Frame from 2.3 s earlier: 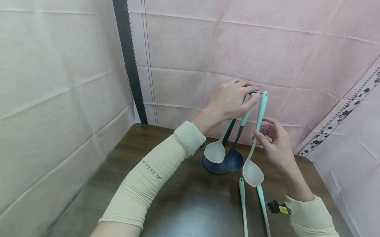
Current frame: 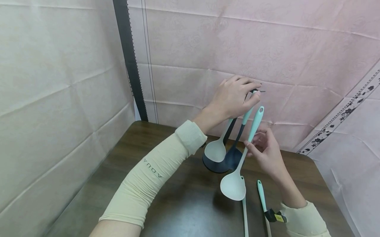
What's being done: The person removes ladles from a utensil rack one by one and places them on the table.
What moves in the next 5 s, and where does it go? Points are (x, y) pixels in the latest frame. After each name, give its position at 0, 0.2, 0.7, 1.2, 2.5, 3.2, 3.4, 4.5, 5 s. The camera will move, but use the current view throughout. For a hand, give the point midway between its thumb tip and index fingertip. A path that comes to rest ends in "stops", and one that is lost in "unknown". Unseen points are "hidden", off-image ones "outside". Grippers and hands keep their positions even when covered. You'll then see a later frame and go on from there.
white ladle with mint handle: (243, 157) (241, 159) (238, 166) (235, 173) (226, 189) (224, 194) (224, 195) (222, 202) (222, 204)
right hand: (247, 137) (246, 139) (243, 145) (238, 152) (229, 165) (225, 170) (225, 172) (220, 180) (219, 184)

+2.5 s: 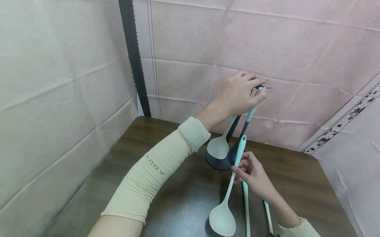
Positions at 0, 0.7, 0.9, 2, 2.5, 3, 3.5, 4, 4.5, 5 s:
white ladle with mint handle: (230, 188) (228, 192) (227, 194) (225, 200) (225, 202) (223, 205) (222, 207) stops
right hand: (234, 164) (229, 169) (229, 170) (224, 179) (222, 182) (220, 185) (220, 186) (220, 188) (221, 191) (220, 188)

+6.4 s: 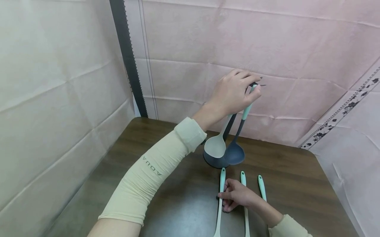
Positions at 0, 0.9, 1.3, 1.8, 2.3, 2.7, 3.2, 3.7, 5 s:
right hand: (219, 194) (219, 195) (220, 193) (220, 185) (229, 160) (244, 140) (255, 124) (253, 115) (243, 116)

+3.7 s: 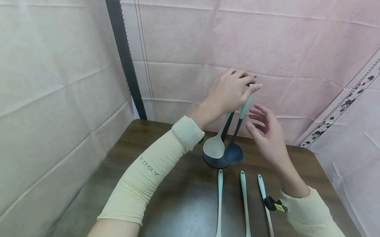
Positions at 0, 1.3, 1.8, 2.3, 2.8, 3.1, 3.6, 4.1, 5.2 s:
dark blue ladle with mint handle: (237, 129) (240, 131) (241, 131) (241, 132) (244, 132) (245, 133) (247, 132) (246, 134) (241, 145)
left hand: (258, 84) (253, 83) (254, 83) (253, 82) (252, 82) stops
right hand: (249, 114) (240, 115) (240, 116) (241, 117) (242, 118) (243, 118) (246, 117) (246, 119) (243, 131)

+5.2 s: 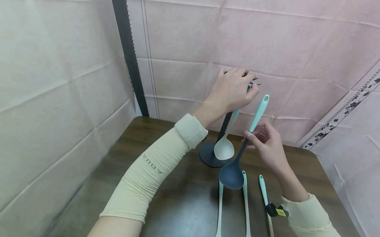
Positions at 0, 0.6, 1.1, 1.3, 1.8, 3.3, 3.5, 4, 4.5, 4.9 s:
dark blue ladle with mint handle: (244, 145) (232, 158) (225, 165) (223, 169) (215, 178) (197, 195) (197, 197) (197, 200) (197, 204) (196, 205)
right hand: (247, 130) (236, 144) (229, 151) (227, 154) (219, 161) (199, 177) (199, 179) (198, 183) (197, 187) (197, 189)

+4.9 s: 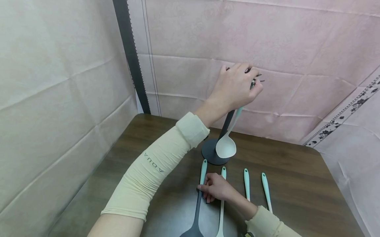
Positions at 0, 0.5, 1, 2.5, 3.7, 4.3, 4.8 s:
white ladle with mint handle: (233, 124) (233, 124) (233, 124) (235, 121) (237, 130) (240, 132) (243, 130)
left hand: (257, 77) (257, 77) (257, 77) (251, 72) (246, 74) stops
right hand: (199, 187) (198, 187) (199, 185) (244, 107) (237, 115) (241, 117) (245, 116)

